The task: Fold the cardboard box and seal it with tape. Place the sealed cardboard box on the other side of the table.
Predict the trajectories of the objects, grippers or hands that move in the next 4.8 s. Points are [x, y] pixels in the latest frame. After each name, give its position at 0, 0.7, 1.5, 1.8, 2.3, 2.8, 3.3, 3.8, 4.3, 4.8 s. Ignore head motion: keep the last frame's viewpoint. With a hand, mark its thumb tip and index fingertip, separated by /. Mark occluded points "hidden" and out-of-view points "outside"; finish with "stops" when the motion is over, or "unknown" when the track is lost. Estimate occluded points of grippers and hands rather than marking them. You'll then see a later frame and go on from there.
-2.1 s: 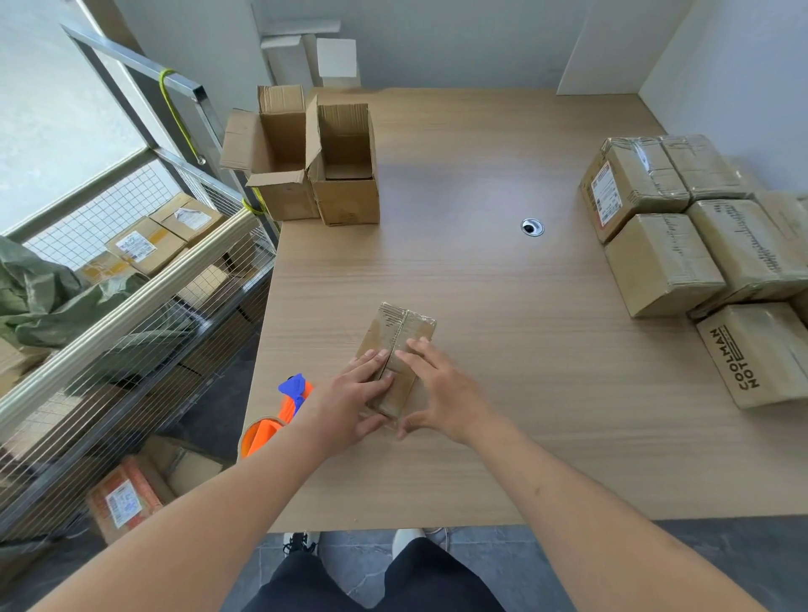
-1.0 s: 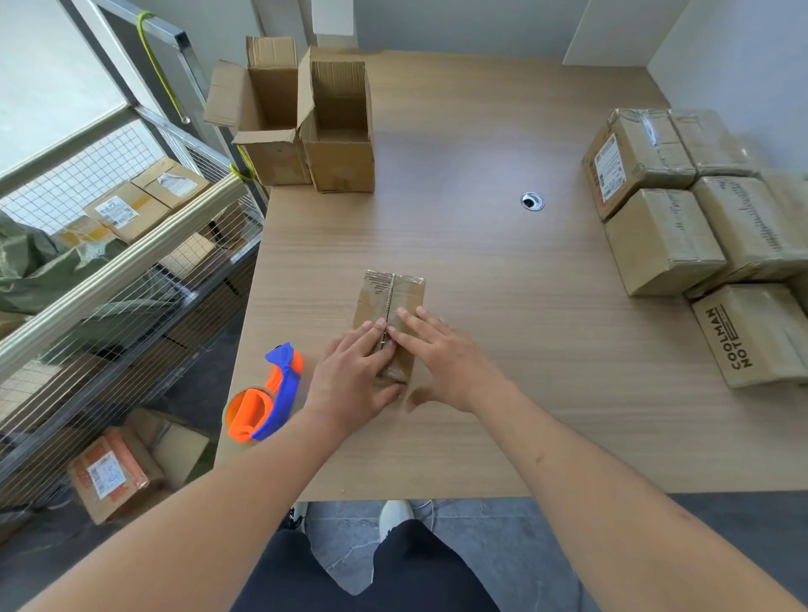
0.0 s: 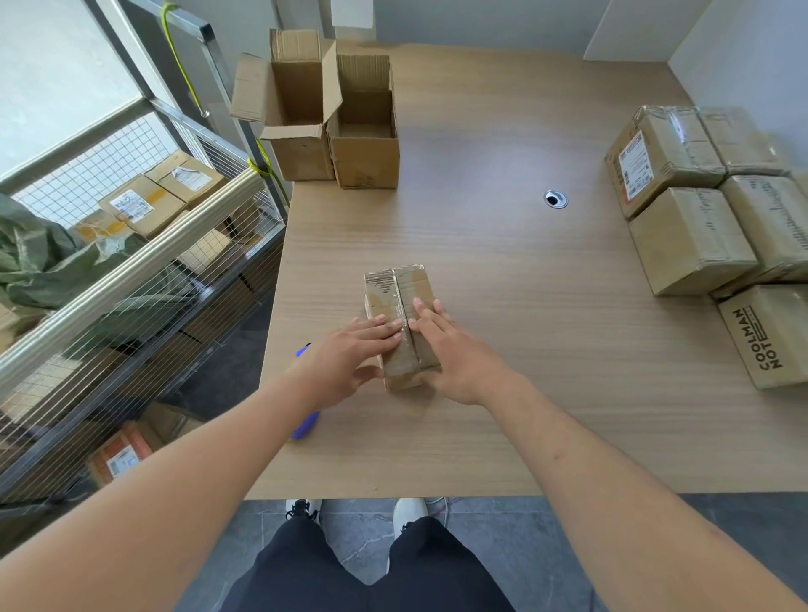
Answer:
small taped cardboard box with white label: [403, 323] [407, 320] [428, 264] [459, 208] [568, 202] [720, 277] [764, 342] [725, 348] [681, 340] [660, 330]
left hand: [380, 373]/[397, 332] [343, 345]/[357, 299] [319, 237]/[338, 189] [315, 163]/[343, 101] [427, 114]/[467, 35] [735, 263]/[738, 190] outside [795, 310]/[786, 281] [756, 323]/[742, 295] [719, 327]/[705, 299]
right hand: [410, 375]/[411, 317] [376, 369]/[406, 295] [341, 263]/[400, 198] [328, 185]/[417, 96] [471, 162]/[620, 41] outside outside outside [791, 349]/[807, 307] [744, 344]/[761, 311]

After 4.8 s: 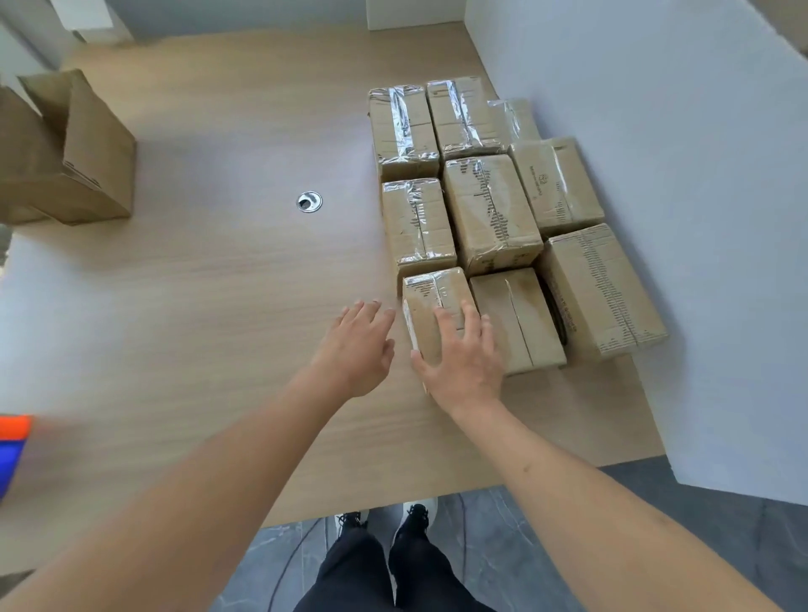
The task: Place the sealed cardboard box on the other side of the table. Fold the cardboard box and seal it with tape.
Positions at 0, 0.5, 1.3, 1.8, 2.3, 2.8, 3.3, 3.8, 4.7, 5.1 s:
small taped cardboard box with white label: [439, 322] [439, 327] [458, 326] stops
small brown creased cardboard box: [78, 149] [78, 149] [78, 149] [78, 149] [78, 149] [78, 149] [75, 169] [70, 276] [73, 382] [75, 377]
left hand: [388, 339]/[388, 308] [380, 323]/[380, 289] outside outside outside outside outside outside outside/[25, 356] [20, 413]/[32, 388]
right hand: [414, 354]/[441, 313] [412, 333]/[427, 293] outside/[33, 180] outside outside outside [55, 226]/[52, 221] [82, 330]/[72, 333] [133, 404]/[80, 331] [78, 379]/[105, 360]

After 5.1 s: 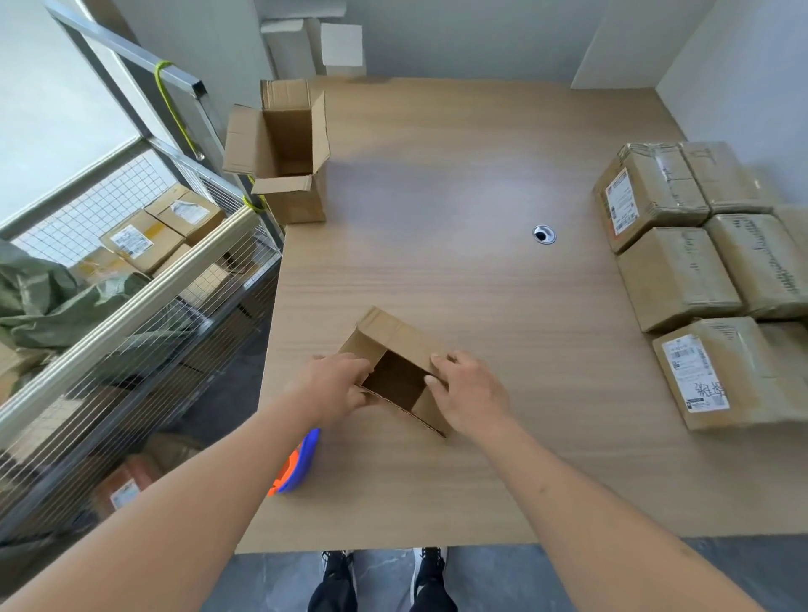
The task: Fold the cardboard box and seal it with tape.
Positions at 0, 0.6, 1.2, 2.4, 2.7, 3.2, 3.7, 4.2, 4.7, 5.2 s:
small brown creased cardboard box: [399, 371] [395, 368] [384, 387] [379, 422] [379, 422] [379, 422] [379, 422] [379, 422] [379, 422] [357, 417]
orange and blue tape dispenser: [295, 462] [295, 462] [281, 412] [361, 413] [365, 416] [363, 416] [358, 420] [360, 421] [363, 422] [370, 431]
left hand: [373, 398]/[368, 376] [331, 392]/[315, 369] [283, 439]/[248, 389] [326, 431]/[382, 393] [338, 445]/[384, 396] [357, 438]/[378, 393] [345, 431]/[374, 394] [349, 434]/[379, 398] [349, 437]/[380, 398] [362, 426]/[385, 393]
right hand: [429, 373]/[433, 359] [423, 388]/[421, 355] [419, 399]/[411, 367] [398, 404]/[388, 401] [402, 400]/[392, 390] [405, 402]/[401, 406] [459, 419]/[456, 424] [458, 415]/[457, 418] [447, 411]/[454, 394] [423, 399]/[425, 370]

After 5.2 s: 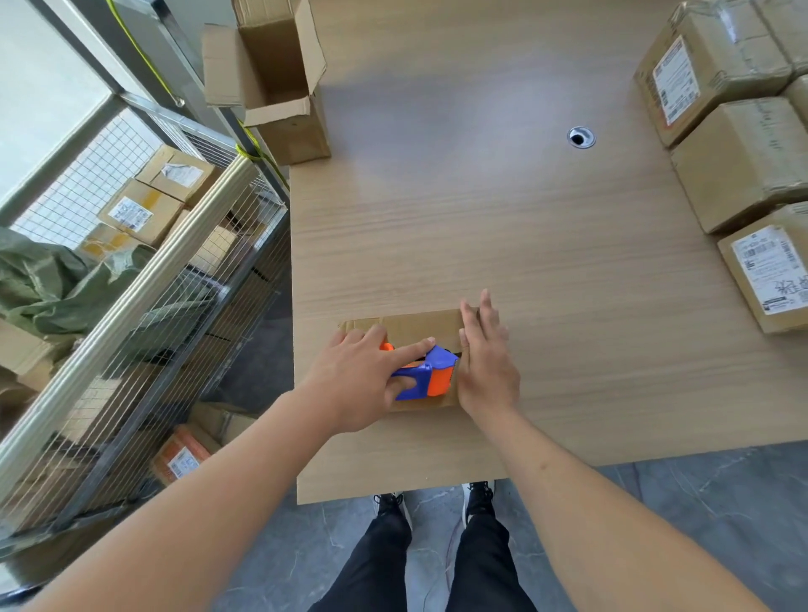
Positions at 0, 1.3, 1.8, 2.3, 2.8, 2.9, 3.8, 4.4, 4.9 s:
small brown creased cardboard box: [404, 358] [430, 340] [432, 339] [431, 340] [431, 335] [425, 331] [400, 331] stops
orange and blue tape dispenser: [417, 374] [335, 400] [323, 403] [334, 406] [313, 407] [307, 405] [350, 425] [392, 409] [359, 371]
left hand: [411, 367]/[431, 329] [335, 386]/[356, 364] [320, 389]/[342, 371] [332, 385]/[348, 382] [309, 384]/[328, 356] [304, 386]/[321, 353] [330, 433]/[360, 379] [373, 429]/[418, 380] [338, 390]/[386, 343]
right hand: [471, 333]/[468, 302] [401, 341]/[399, 312] [401, 342]/[400, 311] [375, 365]/[396, 312] [375, 374]/[386, 313] [383, 389]/[382, 323] [384, 386]/[373, 386] [456, 407]/[452, 386] [424, 341]/[416, 354]

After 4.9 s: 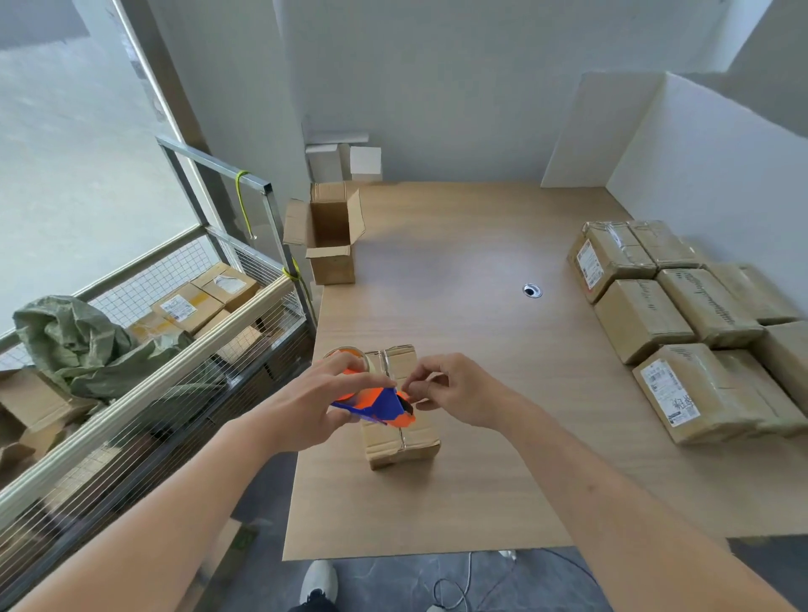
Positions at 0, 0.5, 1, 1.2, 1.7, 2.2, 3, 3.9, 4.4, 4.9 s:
orange and blue tape dispenser: [372, 399] [378, 411] [330, 470] [331, 474] [337, 468] [339, 468] [339, 474] [322, 477] [302, 439] [281, 430]
left hand: [355, 415]/[392, 379] [364, 420]/[399, 382] [323, 460]/[351, 430] [327, 462]/[352, 434] [333, 455]/[356, 431] [336, 456]/[357, 431] [333, 464]/[354, 437] [319, 456]/[315, 467] [294, 446]/[307, 405] [269, 447]/[292, 407]
right hand: [414, 387]/[409, 392] [414, 395]/[416, 393] [458, 438]/[460, 438] [452, 443]/[454, 443] [440, 441]/[442, 436] [441, 435]/[443, 424] [382, 458]/[366, 423] [363, 455]/[365, 430] [431, 428]/[399, 416] [350, 445]/[372, 388]

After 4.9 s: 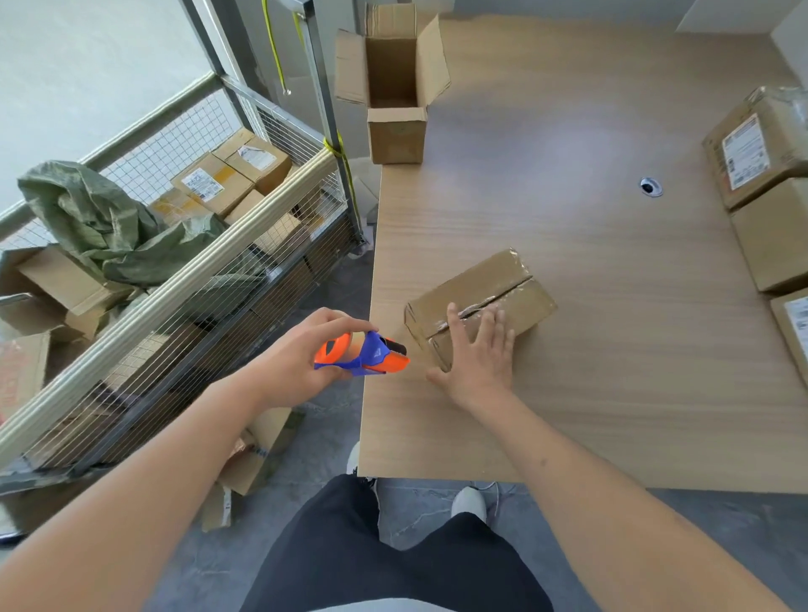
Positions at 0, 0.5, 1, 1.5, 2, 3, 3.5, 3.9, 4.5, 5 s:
small brown creased cardboard box: [481, 309] [459, 312] stops
orange and blue tape dispenser: [360, 353] [373, 371] [396, 387] [422, 402] [370, 392] [388, 375] [375, 379] [371, 387] [356, 393] [388, 358]
left hand: [345, 371]/[373, 328] [351, 386]/[389, 352] [371, 402]/[417, 367] [400, 399]/[447, 367] [361, 376]/[399, 352] [386, 357]/[421, 340] [367, 366]/[399, 343] [362, 374]/[393, 351] [361, 368]/[381, 357] [393, 356]/[389, 319]
right hand: [429, 368]/[457, 304] [425, 362]/[412, 337] [443, 385]/[433, 368] [462, 374]/[464, 378] [518, 373]/[518, 378] [445, 375]/[440, 331] [454, 367]/[438, 336] [454, 367]/[438, 336] [447, 372]/[435, 336] [426, 359]/[439, 343]

